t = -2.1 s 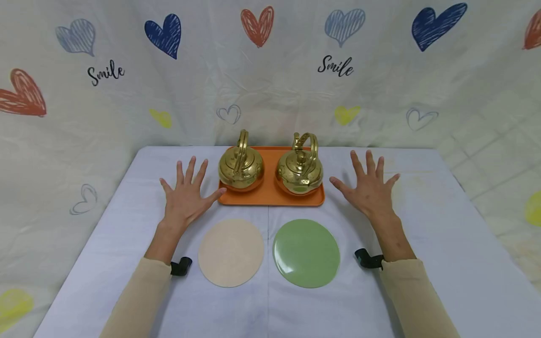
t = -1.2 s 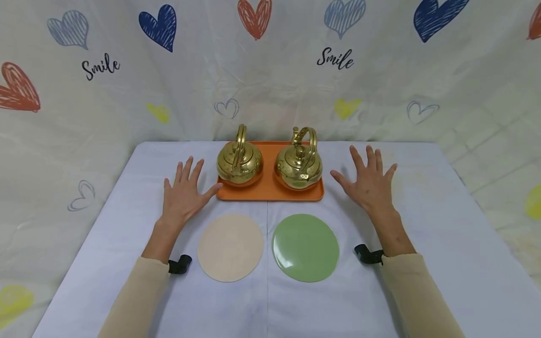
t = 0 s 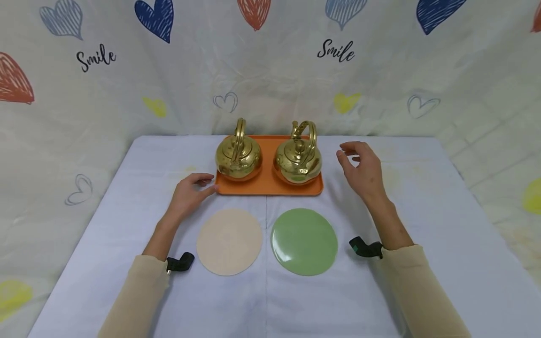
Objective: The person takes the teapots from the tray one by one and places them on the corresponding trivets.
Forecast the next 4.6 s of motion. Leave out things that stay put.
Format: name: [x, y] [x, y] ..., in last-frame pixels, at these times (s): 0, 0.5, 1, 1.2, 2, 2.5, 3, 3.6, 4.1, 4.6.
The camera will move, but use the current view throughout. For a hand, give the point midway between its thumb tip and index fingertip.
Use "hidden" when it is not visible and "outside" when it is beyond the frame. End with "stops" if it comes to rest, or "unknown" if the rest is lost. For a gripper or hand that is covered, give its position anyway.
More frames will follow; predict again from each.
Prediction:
right hand: [348, 150] [339, 143] [330, 139] [327, 139] [323, 138] [320, 138] [314, 138] [317, 137] [317, 132] [317, 132]

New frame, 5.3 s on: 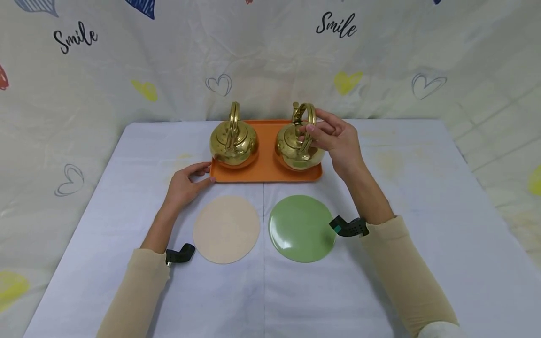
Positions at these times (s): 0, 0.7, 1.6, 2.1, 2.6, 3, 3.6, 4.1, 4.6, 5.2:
gold teapot: [299, 145] [303, 146] [301, 151] [300, 155] [299, 157] [299, 160] [300, 164] [301, 167] [300, 171] [301, 176]
right hand: [318, 116] [322, 118] [323, 124] [321, 130] [321, 134] [322, 136] [323, 141] [328, 146] [328, 152] [328, 159]

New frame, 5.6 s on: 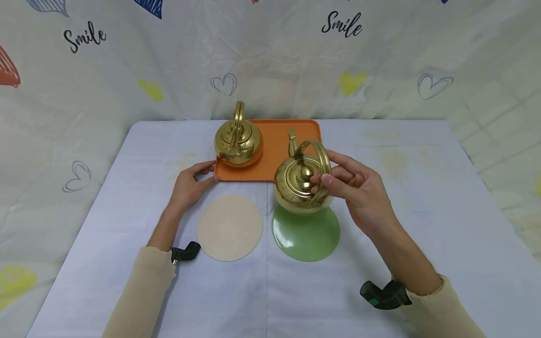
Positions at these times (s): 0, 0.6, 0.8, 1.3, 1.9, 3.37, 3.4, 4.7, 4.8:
gold teapot: [303, 181] [304, 186] [304, 189] [304, 196] [305, 204] [306, 212] stops
right hand: [330, 165] [331, 172] [332, 175] [331, 182] [330, 191] [336, 203] [337, 203] [331, 182] [331, 181]

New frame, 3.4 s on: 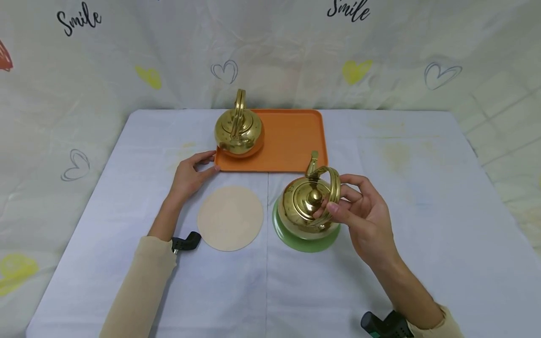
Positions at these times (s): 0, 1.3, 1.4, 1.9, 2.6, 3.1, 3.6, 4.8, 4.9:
right hand: [340, 196] [335, 174] [334, 173] [337, 171] [335, 176] [336, 177] [337, 177] [327, 132] [324, 129]

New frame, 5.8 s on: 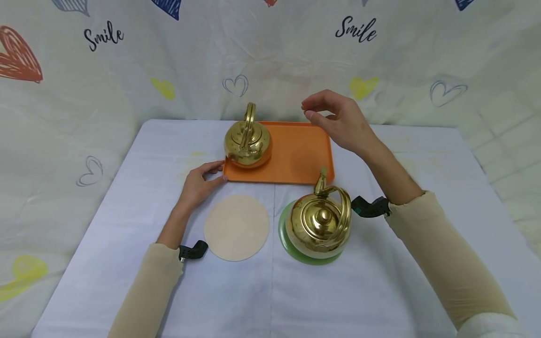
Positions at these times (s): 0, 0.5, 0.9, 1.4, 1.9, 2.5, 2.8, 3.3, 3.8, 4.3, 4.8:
right hand: [312, 111] [308, 108] [303, 107] [298, 104] [292, 98] [284, 96] [279, 98] [268, 103] [263, 109] [258, 111] [257, 111]

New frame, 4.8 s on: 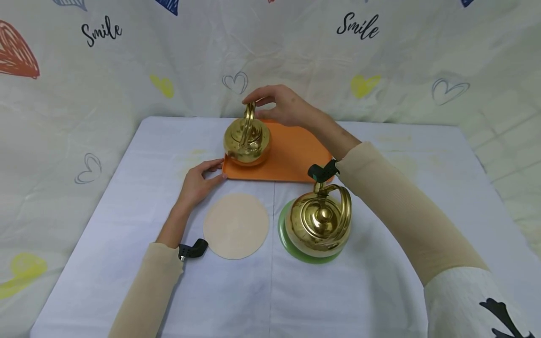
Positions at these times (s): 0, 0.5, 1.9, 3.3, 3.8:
gold teapot: [247, 140] [247, 140] [252, 148] [255, 153] [253, 148]
right hand: [256, 109] [256, 111] [264, 118] [263, 119] [260, 114]

